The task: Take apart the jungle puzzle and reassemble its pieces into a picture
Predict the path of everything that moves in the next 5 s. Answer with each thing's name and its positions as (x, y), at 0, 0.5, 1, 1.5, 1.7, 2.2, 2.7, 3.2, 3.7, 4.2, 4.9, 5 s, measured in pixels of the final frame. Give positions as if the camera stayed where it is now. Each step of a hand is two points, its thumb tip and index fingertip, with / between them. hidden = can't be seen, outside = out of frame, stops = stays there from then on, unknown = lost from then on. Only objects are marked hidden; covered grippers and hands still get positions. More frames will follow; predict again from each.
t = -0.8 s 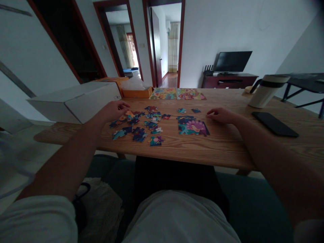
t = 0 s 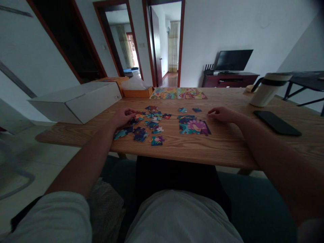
left hand: (137, 115)/(136, 115) (139, 118)/(136, 116) (138, 117)/(136, 115) (136, 117)/(135, 114) (136, 116)/(136, 114) (139, 119)/(138, 116) (140, 118)/(139, 116) (170, 108)/(171, 104) (176, 116)/(176, 112) (177, 117)/(177, 114) (181, 123)/(183, 116) (181, 123)/(183, 116)
right hand: (208, 116)/(208, 115) (208, 116)/(208, 115) (208, 116)/(208, 115) (209, 116)/(208, 115) (209, 116)/(208, 115) (208, 116)/(208, 115) (202, 113)/(201, 109) (195, 113)/(199, 110) (194, 112)/(198, 112) (197, 114)/(194, 113) (197, 115)/(192, 110) (197, 115)/(190, 110)

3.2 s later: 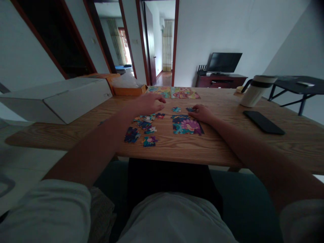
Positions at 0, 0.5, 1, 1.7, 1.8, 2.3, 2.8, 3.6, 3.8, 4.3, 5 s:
dark blue corner puzzle piece: (191, 109) (189, 110) (187, 112) (188, 112) (188, 112) (197, 117) (198, 118) (195, 115) (194, 115) (193, 118) (192, 118)
left hand: (163, 107)/(164, 104) (169, 115)/(170, 112) (170, 117)/(171, 114) (174, 122)/(177, 116) (174, 122)/(177, 116) (174, 122)/(176, 116) (174, 122)/(175, 117) (174, 123)/(175, 117) stops
right hand: (189, 112)/(192, 109) (188, 111)/(192, 111) (191, 114)/(187, 113) (190, 114)/(185, 110) (190, 115)/(184, 110) (193, 115)/(195, 114) (196, 120)/(199, 119) (191, 113)/(195, 113) (192, 115)/(192, 114) (191, 119)/(189, 115) (193, 113)/(192, 114)

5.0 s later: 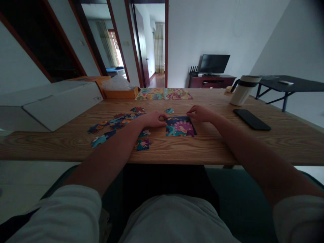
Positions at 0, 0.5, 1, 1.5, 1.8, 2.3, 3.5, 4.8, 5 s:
assembled puzzle section with pink dinosaur: (181, 126) (181, 126) (182, 126) (181, 127) (180, 128) (184, 123) (187, 124) stops
teal puzzle piece: (170, 111) (170, 111) (170, 111) (170, 111) (170, 111) (170, 111) (168, 111) (193, 117) (202, 126)
left hand: (166, 125)/(167, 119) (166, 132)/(167, 121) (168, 132)/(169, 121) (134, 71)/(136, 67) (146, 80)/(147, 80) (151, 116)/(150, 109) (158, 122)/(158, 115) stops
right hand: (187, 114)/(186, 115) (190, 118)/(189, 117) (186, 119)/(186, 114) (172, 132)/(169, 119) (170, 138)/(166, 122) (175, 131)/(172, 118) (168, 115)/(165, 107) (189, 115)/(189, 112) (200, 122)/(196, 119)

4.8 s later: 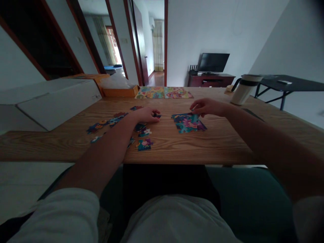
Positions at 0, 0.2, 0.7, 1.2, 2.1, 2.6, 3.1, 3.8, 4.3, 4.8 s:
teal puzzle piece: (195, 116) (203, 125) (208, 134) (202, 133) (212, 118) (209, 112) (207, 115) hidden hidden hidden
left hand: (159, 121)/(160, 113) (159, 121)/(159, 114) (158, 120)/(158, 114) (159, 121)/(158, 114) (157, 73)/(156, 74) (124, 112)/(123, 108) (107, 127)/(111, 120) (101, 130)/(97, 124) (101, 126)/(99, 123) (137, 149)/(139, 137)
right hand: (190, 114)/(190, 111) (201, 121)/(197, 118) (207, 133)/(211, 129) (199, 132)/(199, 130) (209, 113)/(208, 114) (206, 115)/(204, 113) (201, 118)/(199, 117) (201, 119)/(199, 117) (201, 119)/(199, 118) (198, 120)/(198, 118)

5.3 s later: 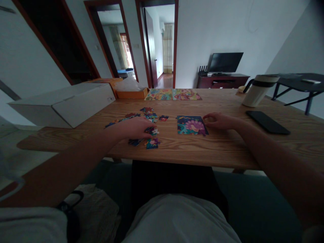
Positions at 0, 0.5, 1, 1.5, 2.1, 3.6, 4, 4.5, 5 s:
puzzle piece with white flower: (153, 132) (155, 130) (166, 131) (178, 132) (175, 131) (166, 129) stops
dark puzzle piece with green leaves: hidden hidden hidden hidden hidden (152, 115) (152, 114) (173, 121) (178, 126)
left hand: (154, 137)/(156, 131) (156, 137)/(162, 129) (153, 125)/(161, 124) (174, 137)/(180, 122) (172, 136)/(176, 129) (150, 119)/(151, 114) (152, 119)/(154, 112) (169, 126)/(173, 115) (173, 132)/(178, 124)
right hand: (204, 124)/(203, 120) (204, 124)/(203, 120) (204, 125)/(202, 120) (203, 124)/(203, 120) (204, 124)/(203, 120) (200, 133)/(195, 120) stops

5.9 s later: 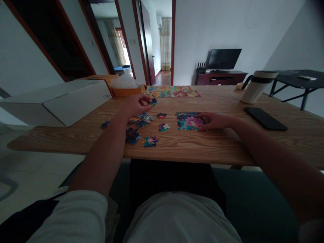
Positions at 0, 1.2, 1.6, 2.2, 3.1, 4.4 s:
dark puzzle piece with green leaves: (152, 102) (163, 121) stops
left hand: (151, 107)/(150, 101) (161, 113)/(162, 111) (189, 175)/(214, 169) (159, 175)/(163, 153) (130, 115)/(130, 113) (150, 112)/(150, 105)
right hand: (198, 128)/(193, 117) (218, 111)/(215, 111) (214, 116)/(214, 112) stops

